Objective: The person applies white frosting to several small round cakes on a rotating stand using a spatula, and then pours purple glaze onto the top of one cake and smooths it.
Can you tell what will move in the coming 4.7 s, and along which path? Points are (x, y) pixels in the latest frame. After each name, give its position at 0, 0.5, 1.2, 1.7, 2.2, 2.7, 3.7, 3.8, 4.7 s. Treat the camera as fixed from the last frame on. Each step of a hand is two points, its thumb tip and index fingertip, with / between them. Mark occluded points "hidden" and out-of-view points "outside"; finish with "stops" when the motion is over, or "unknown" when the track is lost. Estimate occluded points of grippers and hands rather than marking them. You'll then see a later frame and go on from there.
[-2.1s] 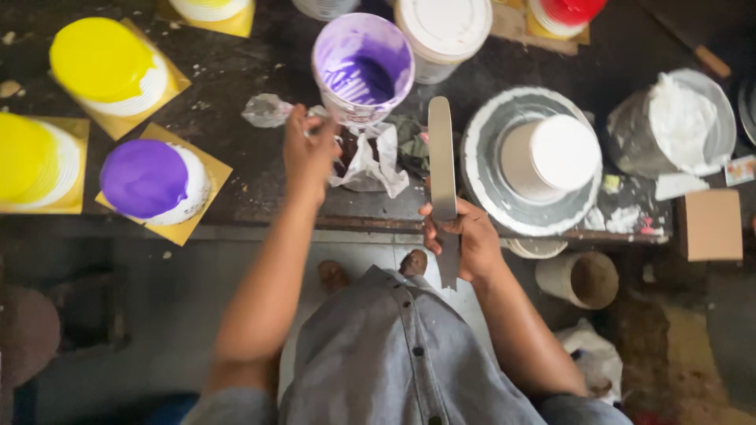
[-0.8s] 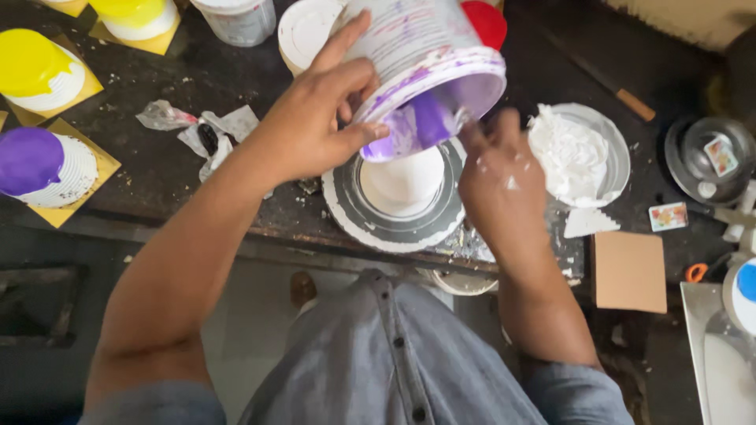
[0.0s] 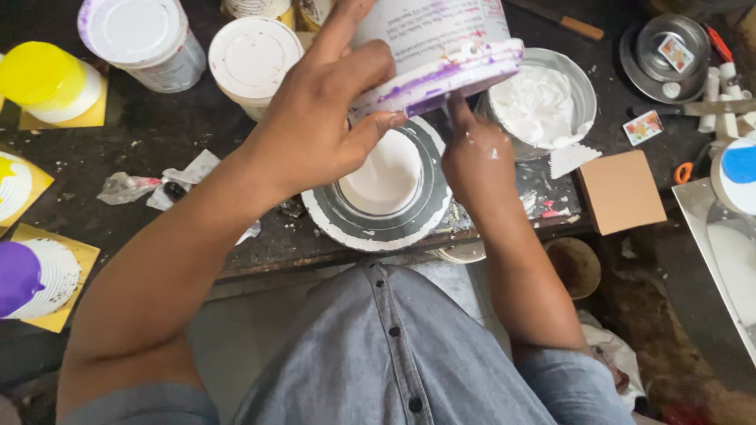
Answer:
plastic tub of purple glaze: (435, 50) (426, 42) (422, 35) (431, 30) (420, 18) (373, 35) (275, 50) (223, 58) (176, 126)
long metal icing spatula: (454, 104) (427, 111) (430, 106) (421, 109) (410, 106) (413, 68) (431, 172) (453, 169) (456, 182)
left hand: (398, 120)/(377, 94) (391, 107)/(356, 85) (387, 110)/(354, 83) (391, 92)/(350, 71) (386, 54)/(346, 43) (325, 7)/(314, 13) (187, 49)/(199, 40) (146, 73)/(163, 73) (305, 139)/(289, 138)
right hand: (460, 127)/(457, 92) (440, 144)/(432, 118) (442, 140)/(441, 101) (436, 142)/(430, 89) (424, 147)/(422, 100) (440, 126)/(433, 73) (442, 187)/(432, 187) (466, 200)/(459, 200) (473, 214)/(478, 200)

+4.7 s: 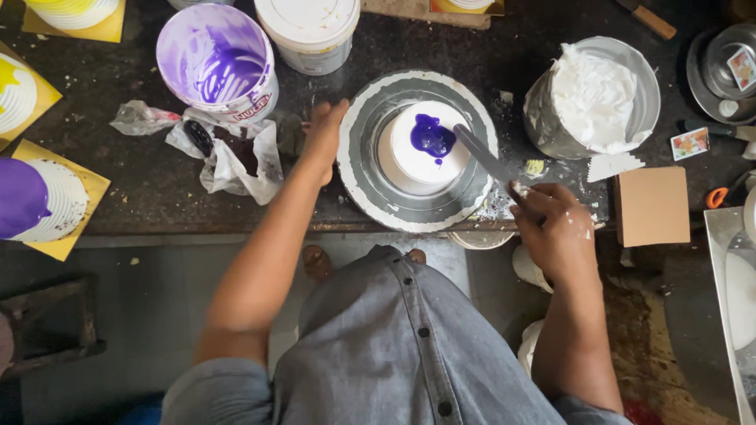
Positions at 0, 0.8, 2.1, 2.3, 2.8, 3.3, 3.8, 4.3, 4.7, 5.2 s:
long metal icing spatula: (502, 175) (484, 183) (470, 187) (470, 186) (472, 183) (463, 179) (483, 167) (470, 178) (461, 180) (460, 181)
left hand: (344, 105)/(325, 101) (301, 164)/(331, 163) (310, 180)/(351, 189) (308, 180)/(348, 189) (308, 182)/(355, 191) (322, 184)/(363, 189) (328, 145)/(338, 140) (353, 94)/(336, 92) (385, 250)/(385, 235) (363, 209)/(354, 195)
right hand: (515, 211)/(523, 197) (498, 214)/(505, 204) (491, 221)/(493, 208) (490, 220)/(494, 209) (494, 221)/(495, 208) (487, 214)/(485, 202) (496, 207)/(496, 192) (486, 210)/(487, 195) (479, 220)/(482, 206) (480, 219)/(481, 203)

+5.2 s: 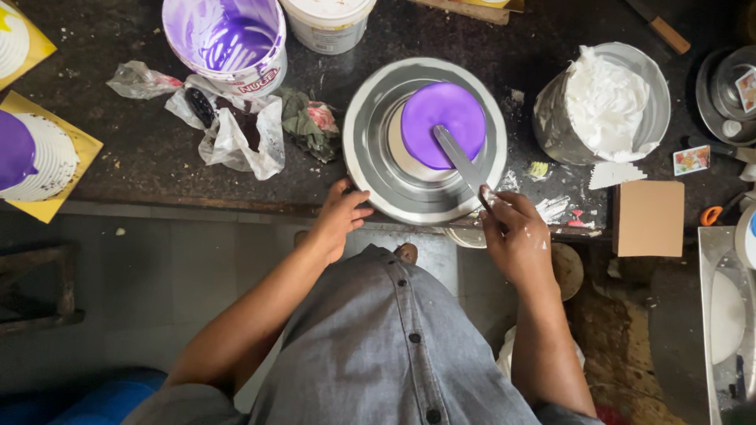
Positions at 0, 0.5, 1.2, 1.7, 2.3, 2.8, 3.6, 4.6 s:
plastic tub of purple glaze: (227, 39) (227, 39) (210, 37) (217, 49) stops
long metal icing spatula: (469, 174) (439, 216) (216, 65) (299, 172) (320, 192) (610, 279) outside (448, 178)
square gold cake board with brown back: (651, 218) (651, 218) (651, 218) (651, 218) (651, 218) (651, 218) (694, 274) (376, 357)
left hand: (365, 193)/(356, 179) (342, 174)/(359, 176) (168, 71)/(166, 77) (175, 99)/(152, 77) (289, 213)/(287, 193) (432, 288)/(439, 271) (651, 320)/(654, 314) (356, 381)/(362, 349)
right hand: (485, 214)/(488, 197) (459, 240)/(451, 224) (241, 108)/(232, 86) (302, 203)/(309, 200) (330, 268)/(329, 243) (551, 305)/(568, 302) (742, 385)/outside (464, 213)/(468, 180)

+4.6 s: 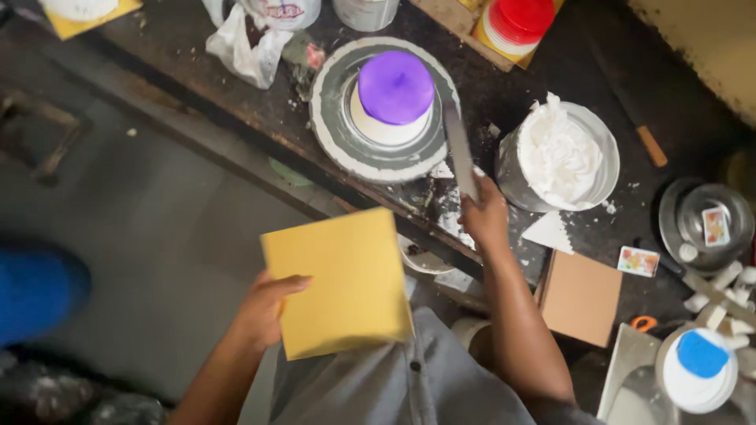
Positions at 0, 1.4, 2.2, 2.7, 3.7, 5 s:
long metal icing spatula: (462, 159) (284, 186) (238, 34) outside outside (315, 126)
small white-frosted round cake: (392, 97) (236, 170) outside outside outside outside
square gold cake board with brown back: (337, 283) (248, 187) (13, 78) outside outside outside
left hand: (314, 286)/(329, 266) (179, 173)/(209, 167) outside outside outside (216, 56)/(236, 65)
right hand: (464, 195)/(477, 169) (294, 197)/(284, 179) (262, 43)/(261, 26) outside outside (268, 147)/(281, 148)

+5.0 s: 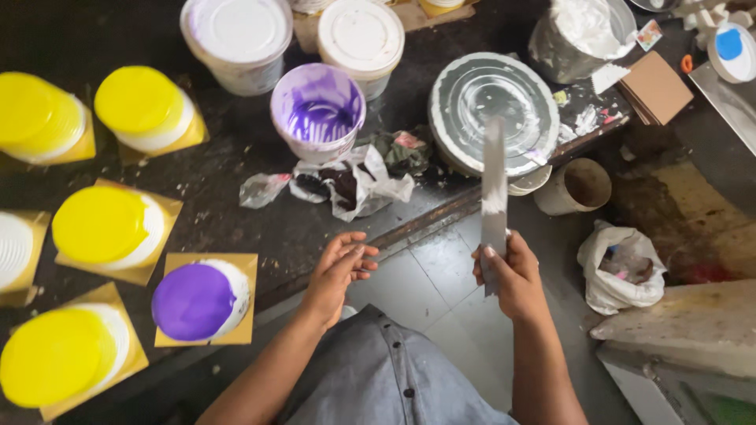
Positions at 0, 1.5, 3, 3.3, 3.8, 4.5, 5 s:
long metal icing spatula: (494, 203) (427, 165) outside (28, 407) outside (6, 422) outside
left hand: (357, 249)/(363, 237) (399, 223)/(390, 216) outside outside outside outside outside
right hand: (487, 251)/(487, 242) (465, 175)/(446, 162) (41, 419)/(12, 397) (66, 415)/(72, 413) outside/(17, 408) outside/(49, 424) outside

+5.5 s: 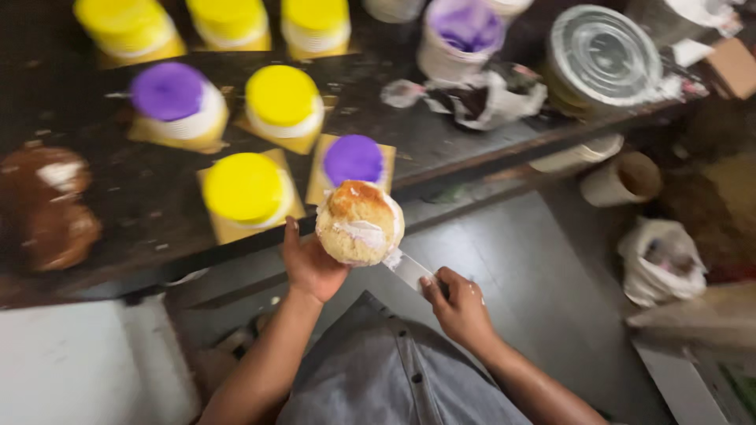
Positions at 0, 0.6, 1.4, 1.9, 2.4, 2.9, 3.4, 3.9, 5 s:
long metal icing spatula: (410, 272) (625, 216) (712, 108) (670, 103) (716, 146) outside outside outside outside
round metal cake turntable: (605, 57) (605, 57) (578, 87) (601, 81) (597, 87) (584, 89) stops
small layered vanilla sponge cake: (359, 223) (626, 148) (700, 56) (655, 60) (624, 70) stops
metal pot of white frosting: (679, 17) (679, 17) (679, 17) (679, 17) (679, 17) (679, 17) (709, 45) (702, 48) (702, 45)
left hand: (287, 219)/(342, 208) (540, 123)/(587, 137) (592, 119)/(598, 126) (668, 94)/(658, 50) (660, 94)/(663, 47) (742, 63)/(705, 59) outside outside outside
right hand: (424, 280)/(433, 293) (637, 232)/(629, 247) (727, 115)/(725, 131) (683, 108)/(683, 122) (755, 158)/outside outside outside outside outside

